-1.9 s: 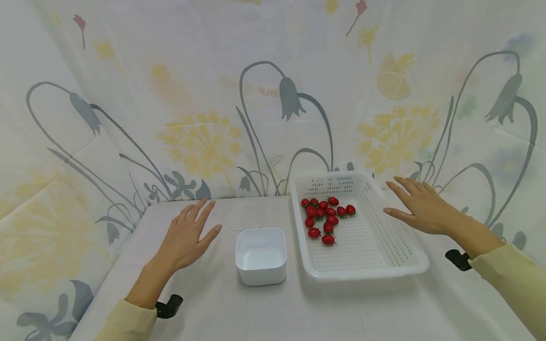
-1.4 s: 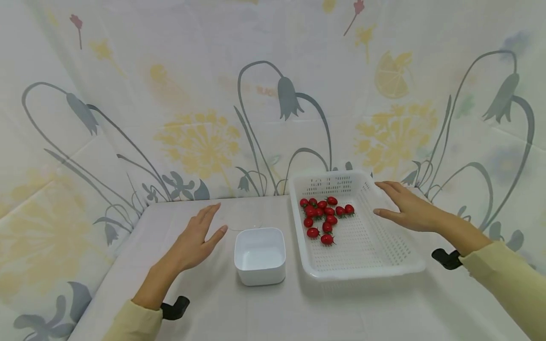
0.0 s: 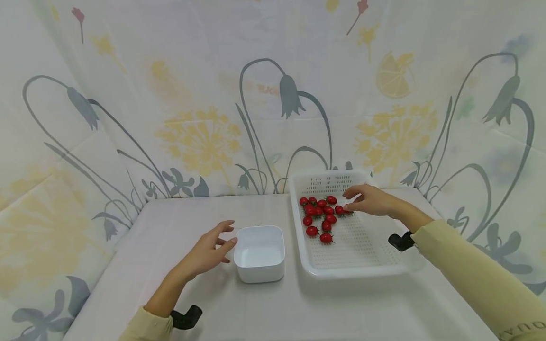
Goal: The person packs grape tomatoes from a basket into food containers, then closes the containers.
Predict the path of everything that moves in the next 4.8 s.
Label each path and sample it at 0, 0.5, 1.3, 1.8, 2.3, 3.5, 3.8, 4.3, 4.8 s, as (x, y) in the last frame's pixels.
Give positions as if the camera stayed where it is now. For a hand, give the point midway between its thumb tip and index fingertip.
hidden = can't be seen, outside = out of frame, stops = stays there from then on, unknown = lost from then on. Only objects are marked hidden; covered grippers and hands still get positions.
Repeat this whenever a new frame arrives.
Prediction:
red grape tomato: (327, 226) (327, 226) (327, 226) (327, 226) (327, 226) (329, 211) (326, 211) (320, 216) (303, 220)
right hand: (344, 202) (339, 207) (331, 218) (326, 222) (323, 218) (328, 207) (326, 209) (319, 214) (304, 219)

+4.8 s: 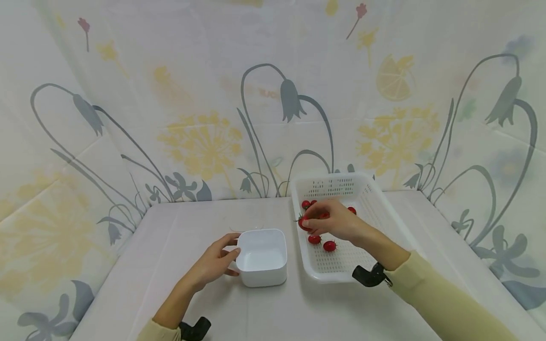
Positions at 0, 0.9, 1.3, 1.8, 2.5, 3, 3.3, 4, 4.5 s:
red grape tomato: (305, 223) (266, 239) (256, 246) (253, 249) (251, 253) (251, 256) (250, 255) (253, 254) hidden
right hand: (305, 222) (267, 239) (255, 246) (254, 251) (254, 254) (255, 257) (253, 255) (256, 254) (254, 250)

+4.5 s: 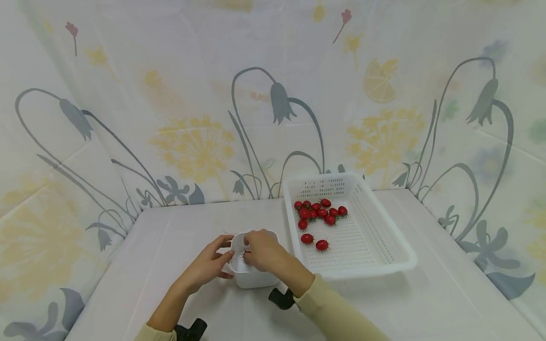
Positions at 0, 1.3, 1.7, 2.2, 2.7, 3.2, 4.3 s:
right hand: (248, 251) (305, 213) (324, 200) (337, 197) (342, 203) (341, 211) (338, 212)

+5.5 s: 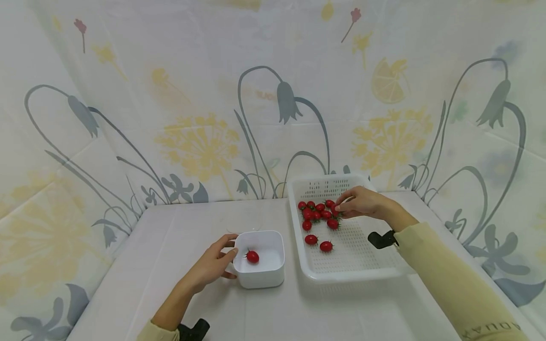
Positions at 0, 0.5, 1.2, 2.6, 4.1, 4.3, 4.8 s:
red grape tomato: (337, 209) (333, 209) (319, 211) (269, 238) (245, 262) stops
right hand: (338, 206) (333, 207) (321, 210) (270, 236) (248, 263) stops

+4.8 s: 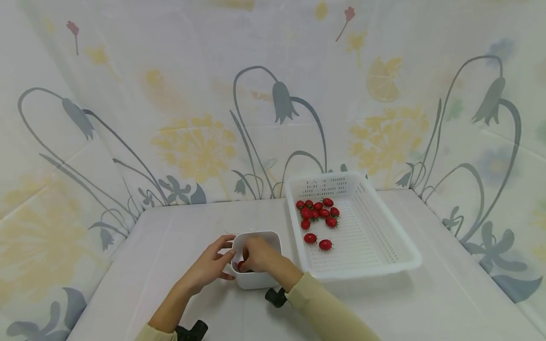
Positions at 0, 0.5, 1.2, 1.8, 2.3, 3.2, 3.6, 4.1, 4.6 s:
right hand: (245, 266) (244, 257) (252, 248) (277, 226) (307, 209) (336, 203) (339, 206) (339, 210) (335, 214)

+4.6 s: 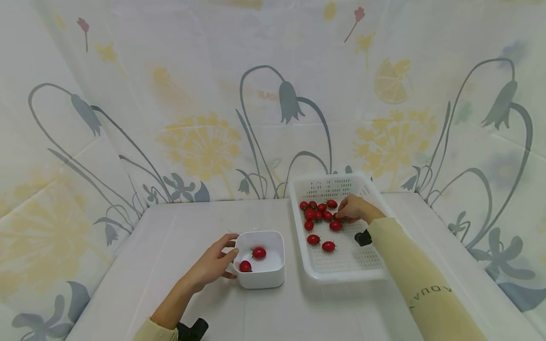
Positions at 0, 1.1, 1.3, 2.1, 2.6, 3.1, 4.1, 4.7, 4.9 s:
red grape tomato: (338, 216) (336, 209) (336, 210) (331, 206) (319, 213) (301, 226) (258, 242) (251, 250) (251, 251)
right hand: (339, 216) (338, 206) (337, 206) (332, 205) (321, 214) (304, 225) (261, 240) (254, 249) (254, 252)

